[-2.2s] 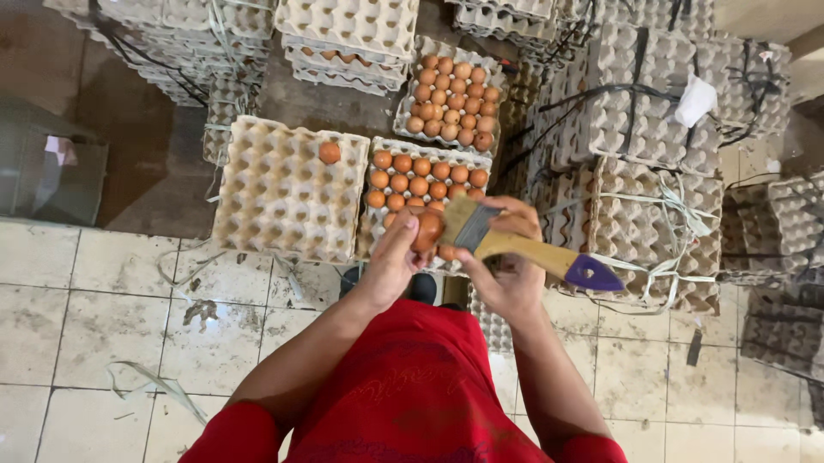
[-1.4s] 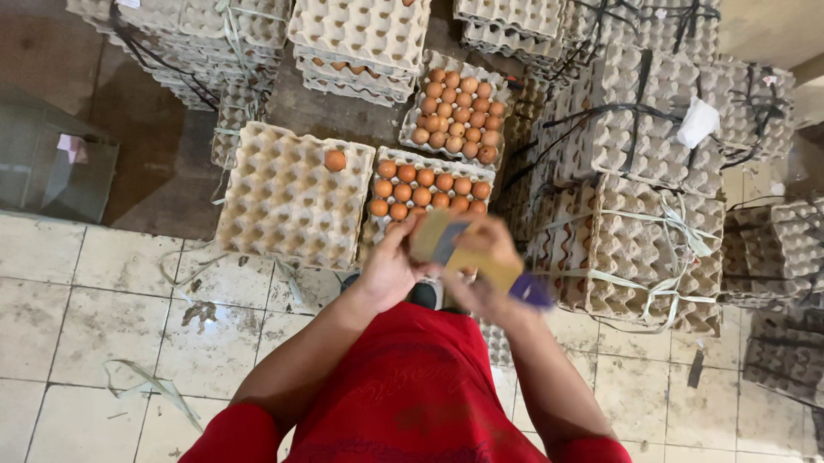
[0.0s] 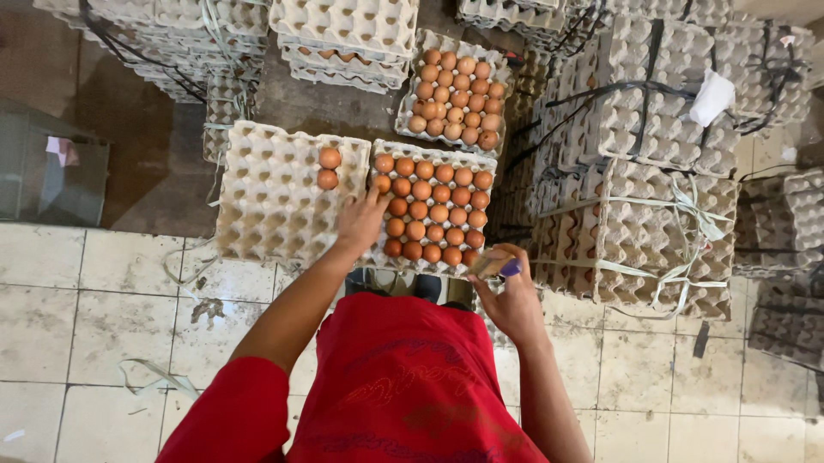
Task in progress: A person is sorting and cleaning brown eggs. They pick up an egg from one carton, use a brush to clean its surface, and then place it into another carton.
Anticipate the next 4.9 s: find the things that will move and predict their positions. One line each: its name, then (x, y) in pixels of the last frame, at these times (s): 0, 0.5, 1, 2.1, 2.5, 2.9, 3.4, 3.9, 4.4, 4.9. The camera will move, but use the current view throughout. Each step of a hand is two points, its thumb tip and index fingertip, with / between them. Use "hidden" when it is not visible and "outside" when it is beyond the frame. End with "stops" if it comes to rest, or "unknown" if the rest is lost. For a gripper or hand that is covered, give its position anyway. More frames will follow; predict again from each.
wooden brush with purple tip: (494, 262) (493, 263) (533, 259) (500, 257) (504, 244) (524, 232) (523, 238) (513, 227) (533, 223) (506, 216)
brown egg: (379, 203) (396, 198) (449, 219) (438, 205) (442, 205) (446, 211) (446, 217) stops
left hand: (380, 218)/(388, 200) (399, 216)/(397, 188) (444, 232)/(446, 196) (418, 190)/(441, 177) (420, 180)/(434, 194) (428, 198)/(442, 206) (443, 211)/(454, 193) (459, 240)/(451, 198) (439, 205)/(441, 187) (432, 211)/(434, 205)
right hand: (470, 277)/(490, 274) (469, 280)/(487, 274) (467, 269)/(502, 242) (442, 270)/(466, 269) (452, 256)/(481, 234) (469, 229)/(501, 224) (467, 242)/(489, 244) (452, 243)/(483, 246) (474, 230)/(498, 230) (474, 217)/(490, 222)

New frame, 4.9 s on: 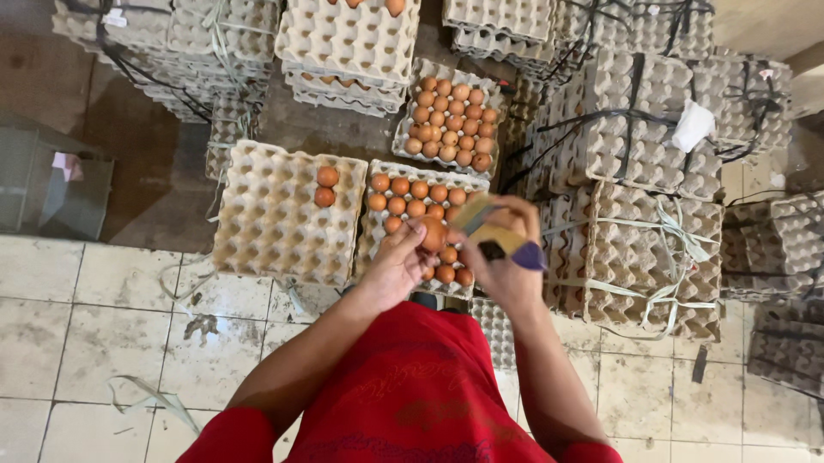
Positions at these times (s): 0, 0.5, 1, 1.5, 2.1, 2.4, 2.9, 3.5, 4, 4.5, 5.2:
wooden brush with purple tip: (494, 234) (520, 241) (516, 245) (506, 248) (506, 253) (499, 248) (502, 252) (514, 264) (498, 256) (483, 271) (517, 256)
brown egg: (431, 234) (319, 215) stops
brown egg: hidden (387, 261) (387, 261) (389, 263) (411, 250) (417, 218) (425, 217) (436, 248) (429, 238) (427, 240) (436, 225)
left hand: (425, 229)/(426, 223) (331, 221)/(314, 204) (330, 223)/(319, 211) (389, 273)/(396, 258) (414, 262)/(414, 247) (431, 235)/(408, 202) (426, 233)/(420, 196) (445, 260)/(448, 222) (426, 230)/(441, 212) (426, 216)/(442, 216) (431, 222)/(450, 208)
right hand: (464, 234)/(479, 240) (487, 251)/(511, 234) (484, 257)/(508, 239) (473, 263)/(497, 243) (474, 265)/(496, 253) (464, 264)/(486, 257) (471, 264)/(492, 243) (448, 281)/(477, 266) (446, 265)/(466, 267) (437, 270)/(457, 253) (455, 261)/(477, 239)

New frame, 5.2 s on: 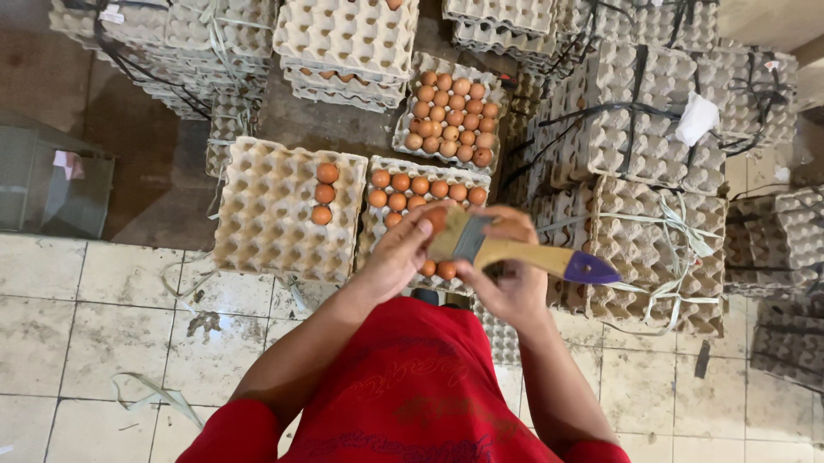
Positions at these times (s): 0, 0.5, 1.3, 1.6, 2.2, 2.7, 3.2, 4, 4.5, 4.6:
wooden brush with purple tip: (518, 252) (511, 232) (502, 241) (498, 225) (487, 242) (485, 249) (484, 252) (495, 264) (518, 251) (526, 260)
brown egg: (435, 221) (429, 235) (427, 217) (408, 233) (279, 210) stops
brown egg: (406, 264) (406, 264) (406, 264) (406, 264) (406, 264) (406, 264) (406, 264) (411, 257) (430, 251) (427, 249)
left hand: (431, 219)/(450, 204) (450, 253)/(444, 209) (419, 218)/(426, 206) (417, 233)/(410, 213) (289, 217)/(279, 200) (285, 210)/(279, 200) (392, 247)/(391, 238) (413, 274)/(415, 251) (441, 274)/(427, 228) (432, 261)/(432, 224)
right hand: (455, 258)/(477, 236) (442, 253)/(475, 225) (447, 250)/(470, 251) (465, 231)/(482, 235) (459, 257)/(478, 246) (461, 263)/(481, 244) (458, 269)/(478, 245) (470, 280)/(486, 257) (468, 254)/(491, 238) (464, 277)/(491, 245)

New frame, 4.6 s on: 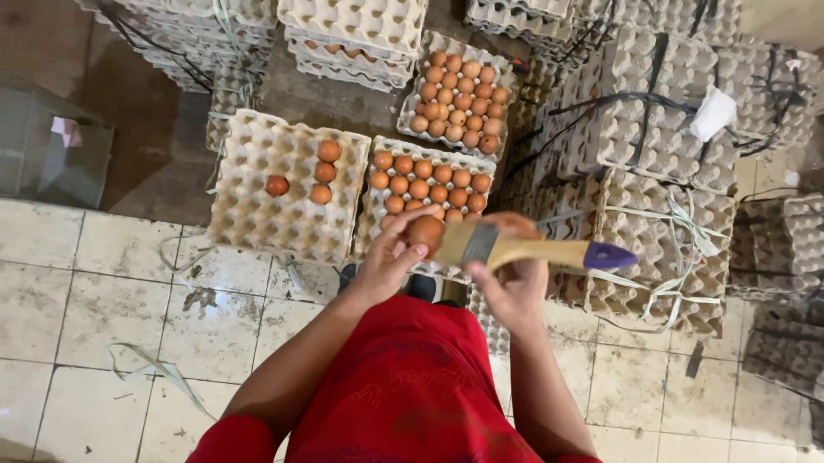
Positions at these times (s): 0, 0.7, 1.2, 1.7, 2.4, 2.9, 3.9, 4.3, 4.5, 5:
wooden brush with purple tip: (528, 250) (496, 255) (487, 287) (510, 271) (489, 291) (522, 238) (506, 238) (508, 253) (504, 257) (502, 261)
brown egg: (426, 233) (419, 245) (416, 244) (424, 250) (419, 232) (425, 232) (347, 226) (287, 194) (294, 190) (298, 191)
left hand: (431, 245)/(433, 208) (407, 223)/(430, 218) (408, 227)/(422, 214) (409, 225)/(430, 217) (406, 211)/(427, 195) (416, 229)/(429, 199) (365, 233)/(349, 209) (301, 201)/(286, 183) (307, 197)/(295, 180) (366, 208)/(362, 199)
right hand: (463, 264)/(493, 232) (438, 261)/(459, 264) (421, 298)/(451, 278) (448, 275)/(483, 255) (429, 302)/(453, 297) (471, 237)/(494, 242) (464, 242)/(493, 228) (469, 261)/(499, 245) (468, 266)/(499, 250) (467, 272)/(493, 259)

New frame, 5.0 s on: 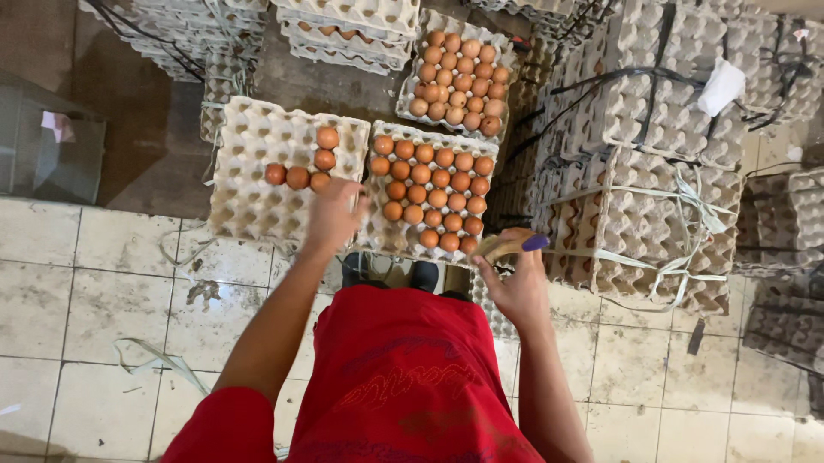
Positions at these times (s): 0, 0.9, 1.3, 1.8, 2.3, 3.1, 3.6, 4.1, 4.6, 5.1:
wooden brush with purple tip: (509, 246) (500, 238) (502, 221) (492, 244) (496, 259) (532, 224) (528, 242) (512, 239) (497, 230) (491, 236)
brown egg: (393, 211) (387, 203) (426, 220) (425, 226) (430, 231) (451, 231) (441, 214) (448, 231) (344, 191) (343, 186)
left hand: (367, 196)/(363, 187) (398, 215)/(384, 193) (424, 218)/(436, 199) (422, 198)/(442, 199) (425, 201)/(443, 197) (456, 244)/(455, 198) (435, 211)/(436, 182) (429, 208)/(434, 214) (356, 194)/(338, 176) (349, 195)/(345, 183)
right hand: (473, 258)/(499, 243) (469, 254)/(489, 236) (449, 228)/(475, 230) (439, 255)/(461, 255) (462, 233)/(490, 236) (469, 233)/(500, 221) (458, 257)/(486, 260) (458, 243)/(481, 247) (465, 246)/(485, 237) (463, 256)/(482, 239)

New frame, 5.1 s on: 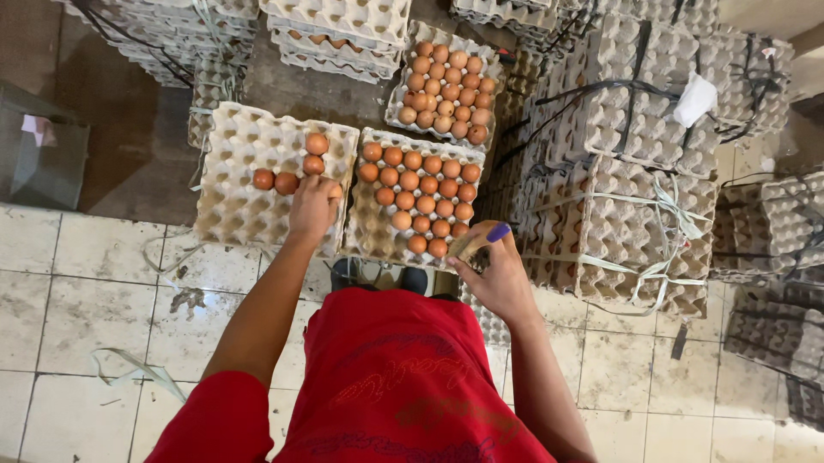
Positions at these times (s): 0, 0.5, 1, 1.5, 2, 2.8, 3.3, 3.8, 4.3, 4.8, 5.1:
wooden brush with purple tip: (478, 240) (474, 245) (482, 245) (505, 222) (500, 209) (471, 237) (475, 242) (485, 238) (494, 231) (520, 222) (516, 235)
brown egg: (385, 195) (387, 192) (393, 191) (432, 213) (429, 220) (426, 216) (427, 221) (424, 224) (439, 224) (366, 211) (306, 209)
left hand: (338, 200)/(334, 188) (386, 202)/(389, 194) (399, 203)/(391, 182) (439, 231)/(436, 199) (427, 231)/(429, 201) (419, 201)/(431, 205) (424, 197)/(435, 206) (412, 198)/(433, 202) (423, 200)/(438, 201) (373, 220)/(358, 196) (315, 219)/(301, 203)
right hand: (450, 260)/(469, 243) (448, 266)/(467, 242) (457, 263)/(475, 249) (461, 223)/(486, 223) (451, 213)/(474, 212) (429, 242)/(451, 237) (424, 256)/(446, 248) (426, 248)/(453, 249) (447, 234)/(469, 243) (480, 227)/(503, 235) (482, 242)/(502, 247)

